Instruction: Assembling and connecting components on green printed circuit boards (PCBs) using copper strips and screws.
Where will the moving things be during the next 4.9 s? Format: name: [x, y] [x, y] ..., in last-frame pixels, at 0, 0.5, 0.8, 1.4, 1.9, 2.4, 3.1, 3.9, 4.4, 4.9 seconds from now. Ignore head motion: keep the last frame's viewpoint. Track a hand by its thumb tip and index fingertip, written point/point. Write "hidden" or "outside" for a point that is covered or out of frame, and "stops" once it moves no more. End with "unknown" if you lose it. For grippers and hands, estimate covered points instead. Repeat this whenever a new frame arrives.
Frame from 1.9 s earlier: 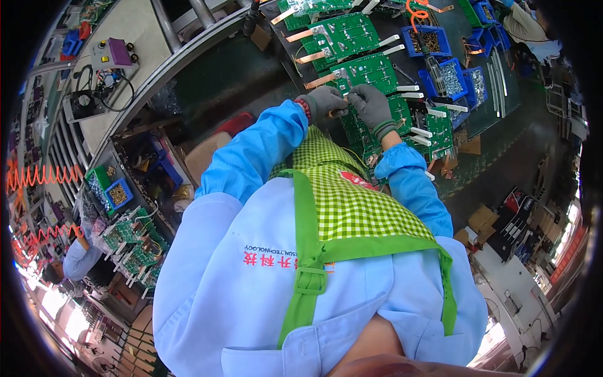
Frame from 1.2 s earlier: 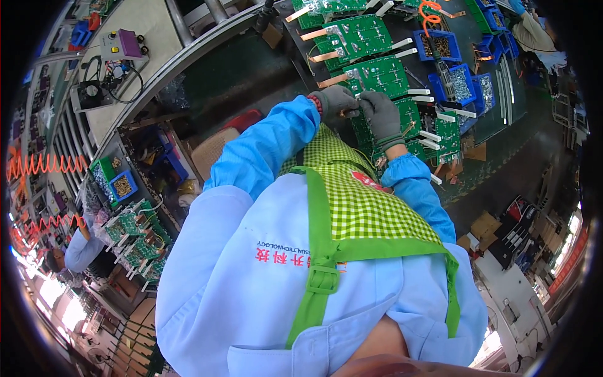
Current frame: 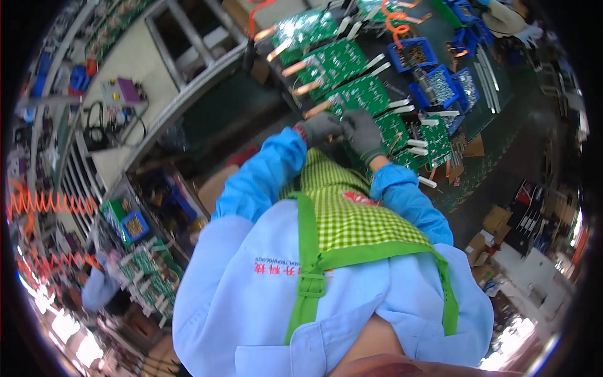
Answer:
flat copper strip: [335, 138] [323, 139] [325, 139] [326, 140] [327, 141] [333, 137] stops

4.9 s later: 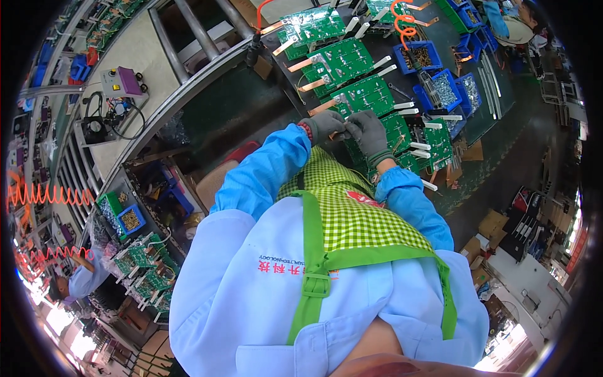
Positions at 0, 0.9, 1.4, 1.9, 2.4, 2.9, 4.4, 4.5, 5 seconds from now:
handful of brass screws: hidden hidden hidden hidden hidden hidden [412, 57] [412, 56] [381, 76]
left hand: [346, 129]/[347, 130] [347, 130]/[347, 129] [345, 129]/[346, 131] [345, 131]/[345, 132] [337, 138]/[339, 136] [304, 136]/[303, 141] [404, 41]/[416, 53] [402, 40]/[415, 51] [380, 69]/[387, 74]
right hand: [351, 125]/[352, 117] [352, 126]/[354, 120] [350, 126]/[352, 119] [350, 133]/[355, 120] [350, 134]/[355, 125] [431, 66]/[430, 56] [432, 52]/[430, 47] [430, 58]/[428, 53] [413, 65]/[412, 64]

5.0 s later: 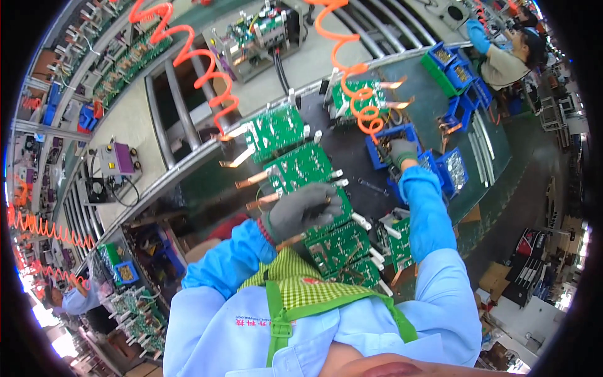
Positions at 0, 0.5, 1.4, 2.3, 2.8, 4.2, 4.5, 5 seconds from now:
flat copper strip: [351, 254] [351, 254] hidden [353, 255] [311, 268] [316, 249] [305, 253] hidden
handful of brass screws: [327, 200] [301, 251] hidden hidden hidden hidden hidden hidden
left hand: [324, 194]/[336, 194] [311, 233]/[321, 229] [315, 275]/[324, 266] [314, 237]/[317, 240] [317, 235]/[320, 239] [323, 245]/[318, 252] [314, 243]/[308, 253] [306, 243]/[302, 252]
right hand: [395, 149]/[394, 147] [395, 150]/[396, 144] [323, 292]/[335, 280] [348, 264]/[355, 265] [310, 280]/[316, 275] [349, 274]/[354, 265] [457, 219]/[460, 211] [424, 211]/[423, 207]

